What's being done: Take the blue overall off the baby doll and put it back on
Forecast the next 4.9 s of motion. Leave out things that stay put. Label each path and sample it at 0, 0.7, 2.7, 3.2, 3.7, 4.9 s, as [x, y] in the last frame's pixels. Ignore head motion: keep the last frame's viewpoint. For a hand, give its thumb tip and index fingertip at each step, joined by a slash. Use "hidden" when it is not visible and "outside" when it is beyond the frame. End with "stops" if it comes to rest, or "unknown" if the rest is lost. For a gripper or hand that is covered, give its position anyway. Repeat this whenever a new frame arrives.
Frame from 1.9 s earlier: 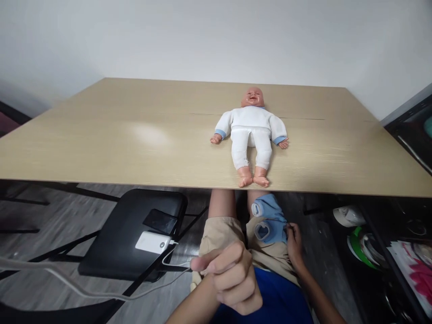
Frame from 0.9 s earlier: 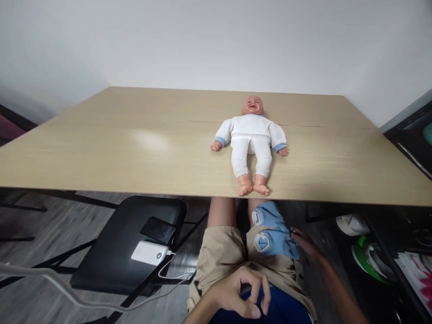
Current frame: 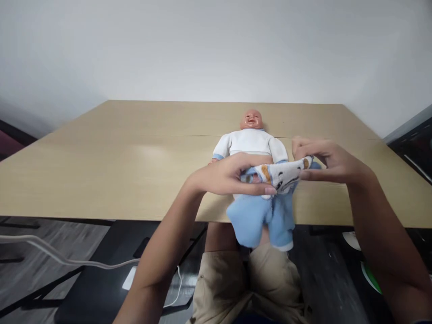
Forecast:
blue fleece overall: [268, 200] [260, 140] [266, 139] [263, 122] [267, 122] [253, 179]
left hand: [276, 197]/[265, 189] [259, 123]/[256, 123] unknown
right hand: [293, 178]/[301, 176] [270, 132]/[265, 119] [273, 138]/[267, 138] [279, 151]/[254, 136] [266, 135]/[260, 122] [250, 176]/[252, 173]

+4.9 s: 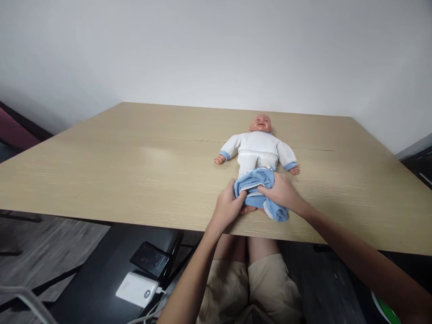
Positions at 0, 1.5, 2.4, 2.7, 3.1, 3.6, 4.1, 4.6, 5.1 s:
blue fleece overall: [260, 189] [257, 191] [264, 190] [264, 191] [268, 192] [266, 190] [271, 190] [270, 192] [273, 190]
left hand: [244, 190]/[242, 191] [238, 190]/[240, 188] [266, 166]/[264, 165] [273, 183]/[268, 179] [274, 188]/[277, 186] [272, 184]/[275, 183] [265, 196]/[265, 192] [276, 182]/[277, 182] [266, 194]/[269, 193]
right hand: [258, 186]/[259, 182] [257, 195]/[258, 193] [276, 180]/[269, 178] [277, 179]/[268, 174] [287, 180]/[278, 177] [286, 196]/[271, 190] [291, 182]/[276, 177] [290, 191]/[271, 185] unknown

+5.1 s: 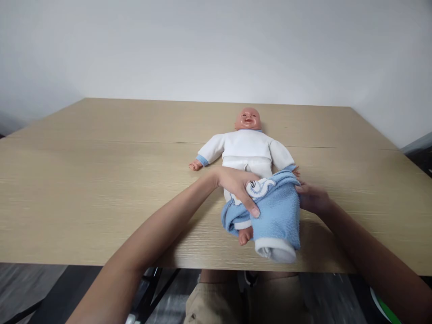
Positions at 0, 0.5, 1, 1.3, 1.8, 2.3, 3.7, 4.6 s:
blue fleece overall: [267, 212] [266, 212] [265, 205] [264, 202] [262, 201] [264, 218] [265, 227] [256, 215]
left hand: [257, 221]/[261, 213] [251, 223]/[264, 217] [243, 218]/[264, 202] [250, 209]/[270, 193] [256, 211]/[262, 199] [275, 215]/[271, 203] [254, 230]/[265, 208] [247, 226]/[246, 202]

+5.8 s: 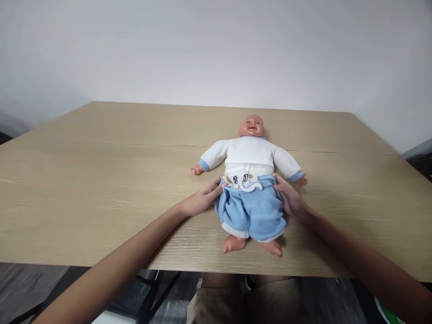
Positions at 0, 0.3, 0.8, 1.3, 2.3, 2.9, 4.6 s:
blue fleece overall: [251, 205] [251, 205] [252, 207] [248, 199] [254, 195] [252, 187] [260, 186]
left hand: [228, 184]/[235, 185] [228, 184]/[234, 183] [231, 201]/[238, 185] [233, 175]/[233, 173] [237, 172]/[233, 172] [238, 161]/[228, 164] [230, 176]/[238, 166]
right hand: [271, 186]/[269, 182] [271, 185]/[271, 179] [275, 185]/[274, 181] [264, 176]/[265, 179] [268, 168]/[264, 171] [265, 160]/[269, 165] [283, 164]/[280, 175]

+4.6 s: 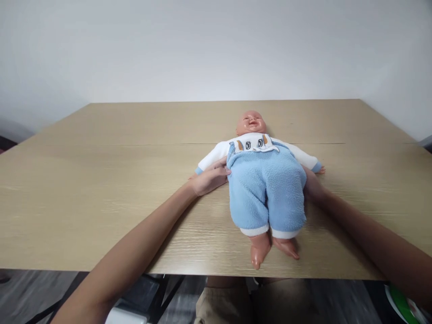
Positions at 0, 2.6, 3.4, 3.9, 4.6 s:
blue fleece overall: [265, 183] [256, 184] [256, 187] [256, 186] [255, 192]
left hand: [233, 173]/[241, 162] [230, 150]/[231, 158] [223, 145]/[228, 152] [223, 149]/[225, 151] [222, 158]/[224, 156]
right hand: [289, 157]/[286, 169] [279, 161]/[275, 164] [287, 157]/[275, 161] [275, 132]/[279, 145] [217, 150]/[212, 151]

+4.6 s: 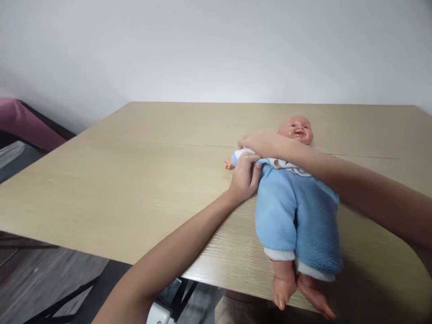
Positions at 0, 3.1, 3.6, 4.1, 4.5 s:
blue fleece overall: [297, 207] [294, 199] stops
left hand: [260, 165]/[262, 163] [301, 136]/[298, 142] [282, 137]/[276, 144] [278, 155]/[272, 147] [270, 154]/[266, 144]
right hand: [249, 154]/[243, 155] [289, 145]/[290, 147] [291, 150]/[296, 152] [291, 153]/[297, 153] [312, 160]/[318, 153]

